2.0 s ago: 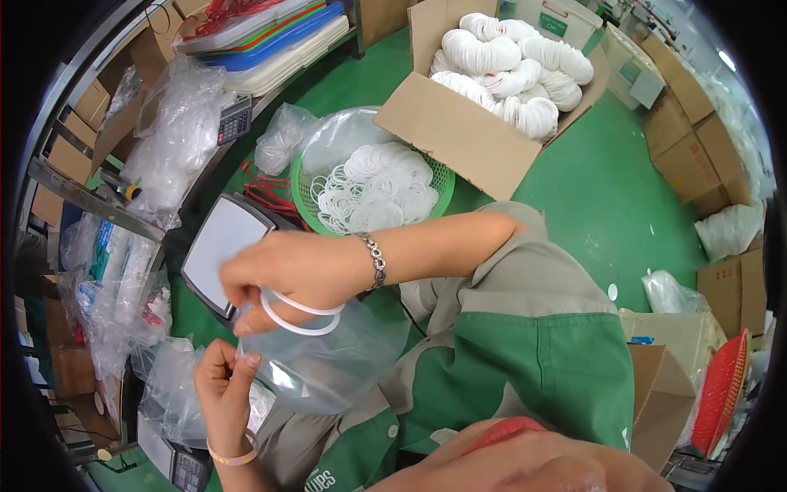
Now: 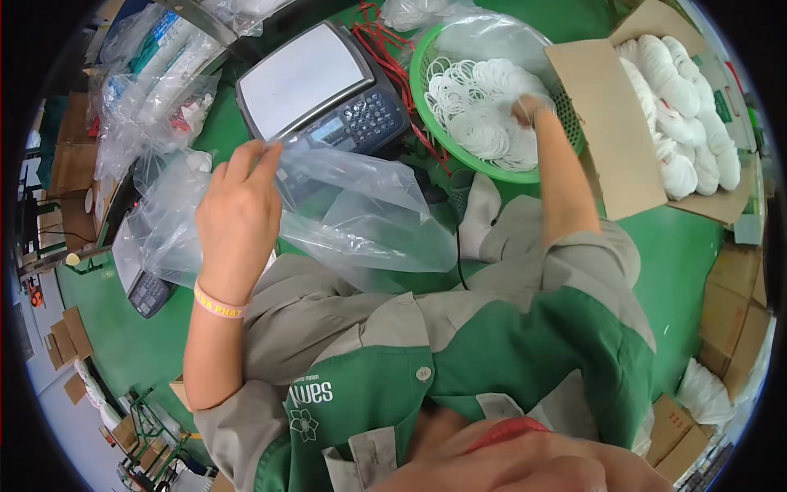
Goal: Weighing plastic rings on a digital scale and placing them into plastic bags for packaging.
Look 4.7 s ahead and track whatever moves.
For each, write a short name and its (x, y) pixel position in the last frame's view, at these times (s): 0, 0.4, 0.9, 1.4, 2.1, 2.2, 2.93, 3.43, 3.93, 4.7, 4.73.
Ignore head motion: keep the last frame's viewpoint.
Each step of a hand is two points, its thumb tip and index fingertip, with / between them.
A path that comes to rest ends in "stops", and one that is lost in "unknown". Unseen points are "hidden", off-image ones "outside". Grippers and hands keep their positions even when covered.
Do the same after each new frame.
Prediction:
clear plastic bag: (357, 215) (357, 194) (347, 163) (345, 175) (354, 190) (360, 186) (378, 162) (366, 167) (344, 181) (326, 205) (328, 193)
bunch of white plastic rings: hidden (484, 99) (486, 106) (420, 44) (350, 222) (362, 224) (374, 190) (371, 195) (360, 215) (348, 227) (352, 225)
bunch of white plastic rings: hidden hidden hidden hidden hidden hidden hidden (455, 124) (487, 70) (375, 113) (390, 72)
left hand: (262, 188)/(283, 151) (280, 189)/(301, 153) (286, 167)/(280, 114) (309, 157)/(289, 87) (298, 224)/(314, 118) (290, 215)/(302, 123) (295, 203)/(310, 117) (287, 196)/(297, 116) (281, 169)/(284, 100) (276, 199)/(284, 115) (268, 199)/(275, 117)
right hand: (516, 111)/(518, 109) (446, 133)/(464, 118) (483, 112)/(495, 97) (435, 36)/(426, 24) (430, 135)/(431, 133) (432, 103)/(432, 106) (485, 140)/(524, 126) (458, 135)/(466, 114) (491, 65)/(495, 52) (394, 110)/(379, 107) (409, 72)/(397, 70)

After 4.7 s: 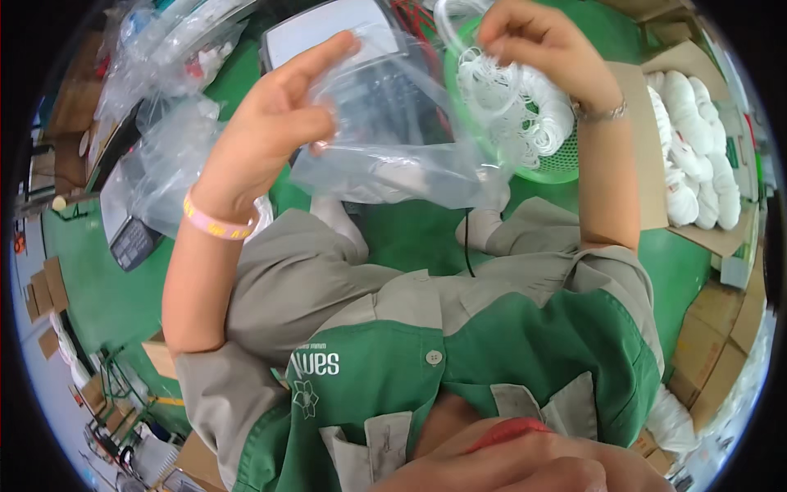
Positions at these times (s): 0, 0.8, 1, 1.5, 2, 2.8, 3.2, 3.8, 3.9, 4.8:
clear plastic bag: (393, 135) (395, 151) (394, 149) (401, 134) (381, 153) (284, 3) outside (297, 12) (292, 15) (323, 28)
bunch of white plastic rings: (400, 178) (406, 149) (405, 151) (403, 171) (365, 201) (218, 44) (265, 27) (241, 60) stops
bunch of white plastic rings: hidden (485, 114) (483, 113) (541, 74) (401, 65) hidden hidden hidden hidden hidden
left hand: (328, 123)/(354, 46) (318, 135)/(339, 57) (319, 139)/(341, 56) (341, 107)/(354, 44) (364, 92)/(368, 42) unknown
right hand: (492, 49)/(480, 44) (483, 117)/(513, 100) (484, 119)/(499, 103) (541, 65)/(548, 54) (410, 131)/(397, 110) outside outside outside outside outside

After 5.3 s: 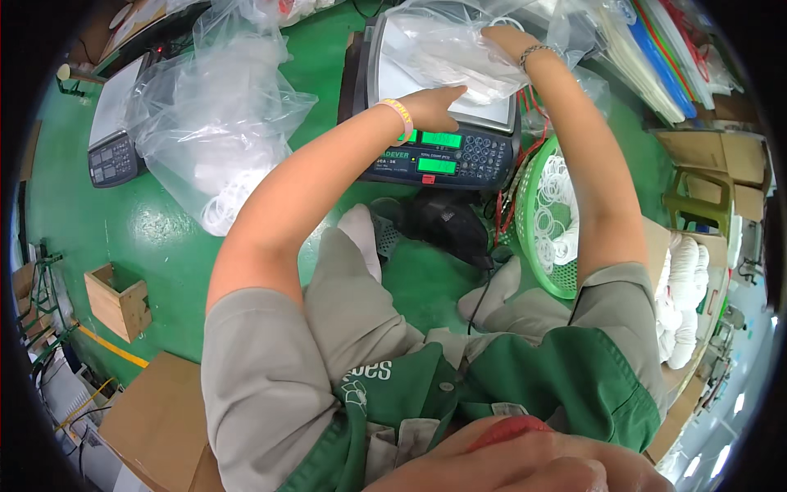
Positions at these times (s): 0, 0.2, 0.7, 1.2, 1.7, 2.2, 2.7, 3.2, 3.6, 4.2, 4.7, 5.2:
clear plastic bag: (473, 52) (493, 53) (495, 55) (496, 64) (500, 83) (500, 83) (508, 65) (506, 75) (513, 85) (455, 39) (479, 69) (464, 85)
small stack of white plastic rings: hidden (516, 49) (529, 27) (544, 25) (638, 106) (529, 164) (457, 153) (464, 195) (462, 220) (456, 106) (437, 66) (395, 90)
few white plastic rings: hidden hidden hidden hidden hidden hidden hidden hidden (538, 63) (536, 7) (557, 39) hidden
left hand: (457, 127)/(465, 86) (457, 128)/(465, 87) (453, 148)/(459, 116) (460, 169)/(466, 146) (507, 154)/(509, 140) (532, 150)/(544, 135) (485, 127)/(497, 135) (479, 181)/(493, 187) (485, 213)/(502, 217) (439, 93)/(477, 85) (491, 33)/(500, 17) (444, 54)/(454, 46)
right hand: (491, 49)/(490, 45) (495, 57)/(492, 50) (547, 16)/(550, 8) (570, 26)/(569, 34) (656, 113)/(635, 92) (553, 192)/(549, 167) (539, 50)/(534, 43) (523, 43)/(521, 34) (555, 62)/(541, 52) (553, 3)/(541, 12) (586, 41)/(561, 33) (510, 165)/(507, 158)

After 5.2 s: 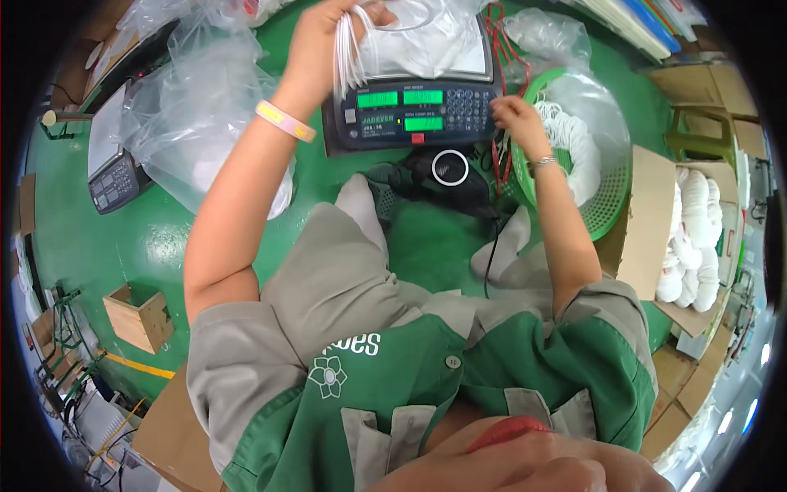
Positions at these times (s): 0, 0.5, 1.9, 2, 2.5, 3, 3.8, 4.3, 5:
clear plastic bag: (421, 37) (412, 43) (404, 24) (404, 24) (404, 24) (404, 24) (421, 36) (427, 27) (203, 205)
bunch of white plastic rings: (421, 47) (421, 47) (421, 47) (421, 47) (421, 47) (421, 47) (414, 48) (429, 37) (251, 243)
small stack of white plastic rings: (350, 52) (324, 49) (386, 106) (380, 107) (439, 109) (467, 97) (588, 142) hidden hidden
single white plastic ring: (450, 167) (466, 134) hidden hidden hidden hidden hidden hidden hidden
left hand: (387, 9)/(397, 1) outside (395, 88)/(407, 80) (391, 87)/(400, 79) (451, 88)/(474, 62) (450, 74)/(460, 58) outside outside (53, 302)/(64, 276)
right hand: (492, 111)/(489, 105) (480, 130)/(483, 127) outside outside (480, 115)/(467, 112) (483, 116)/(504, 70) (594, 139)/(600, 134) (530, 151)/(530, 151) (548, 93)/(557, 91)

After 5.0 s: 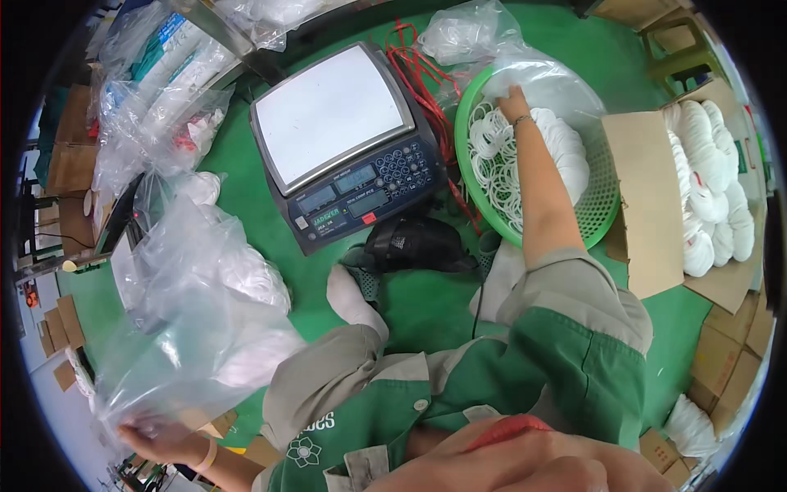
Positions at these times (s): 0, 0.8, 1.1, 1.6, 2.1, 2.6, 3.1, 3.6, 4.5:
clear plastic bag: (203, 351) (249, 302) stops
clear plastic bag: (541, 84) (547, 37) (464, 201) (398, 400) (401, 334) (458, 356) (450, 302) (425, 254) (414, 270)
large bunch of white plastic rings: hidden (562, 166) (562, 166) (562, 166) (562, 166) (562, 166) (559, 148) (548, 152) (584, 112)
left hand: (126, 426)/(129, 411) (217, 298)/(193, 260) (411, 297)/(390, 217) (419, 384)/(367, 408) (300, 301)/(300, 296) (381, 354)/(388, 345) (332, 324)/(376, 305) (310, 291)/(341, 241) (360, 279)/(355, 195)
right hand: (500, 94)/(510, 86) (646, 6)/(639, 7) (709, 95)/(691, 76) (451, 303)/(453, 296) (474, 352)/(474, 342) (565, 109)/(566, 104) (510, 141)/(540, 113) (546, 133)/(547, 119) (599, 103)/(596, 72)

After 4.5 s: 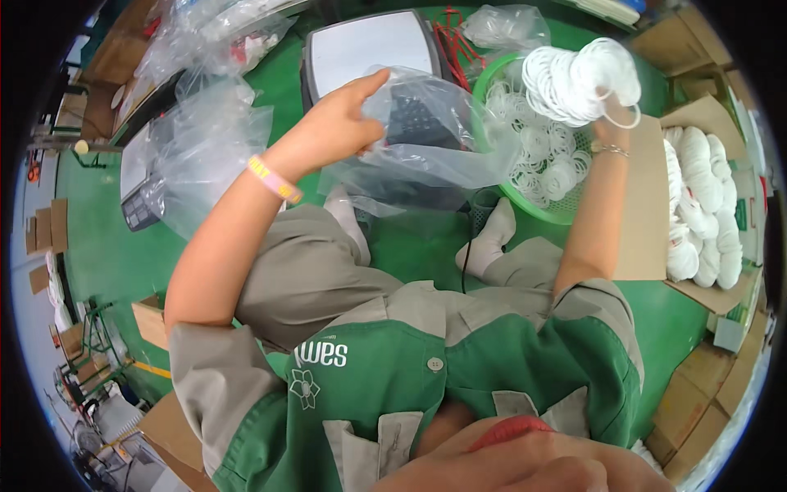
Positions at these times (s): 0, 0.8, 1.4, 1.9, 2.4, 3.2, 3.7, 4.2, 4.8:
clear plastic bag: (418, 141) (379, 86) (343, 31) (332, 51) (318, 45) (356, 23) (352, 21) (355, 28) (376, 20)
large bunch of white plastic rings: (580, 81) (363, 144) (337, 46) (344, 53) (344, 53) (359, 24) (359, 32) (360, 43) (374, 40)
single white plastic ring: hidden (456, 164) (456, 164) (456, 164) (456, 167) hidden hidden (488, 40) hidden
left hand: (373, 129)/(387, 75) (253, 28)/outside outside outside outside unknown
right hand: (598, 86)/(602, 67) (457, 11)/outside outside (454, 122)/(452, 123) (461, 158)/(460, 153) outside outside (481, 28)/(479, 23) (524, 151)/(543, 132)

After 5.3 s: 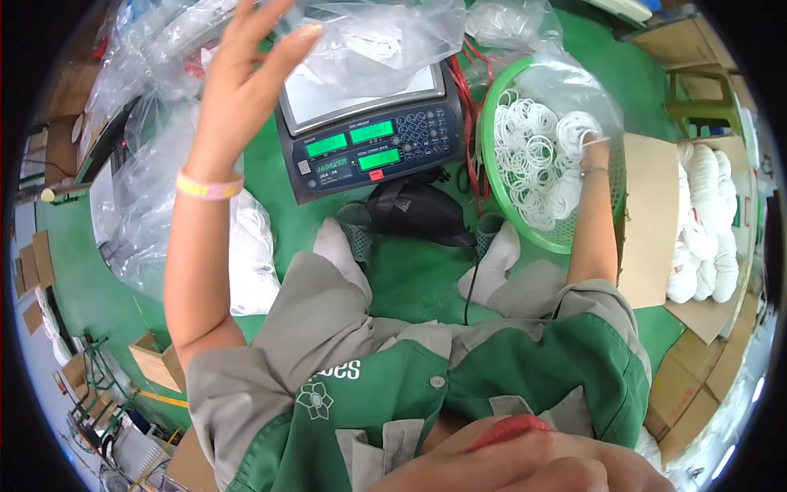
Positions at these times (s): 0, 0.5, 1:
clear plastic bag: (369, 43) (340, 51) (304, 87)
small bunch of white plastic rings: (577, 133) (364, 11) hidden
left hand: (297, 37)/outside (297, 13)/outside (257, 28)/outside
right hand: (583, 129)/(586, 121) outside (528, 8)/outside

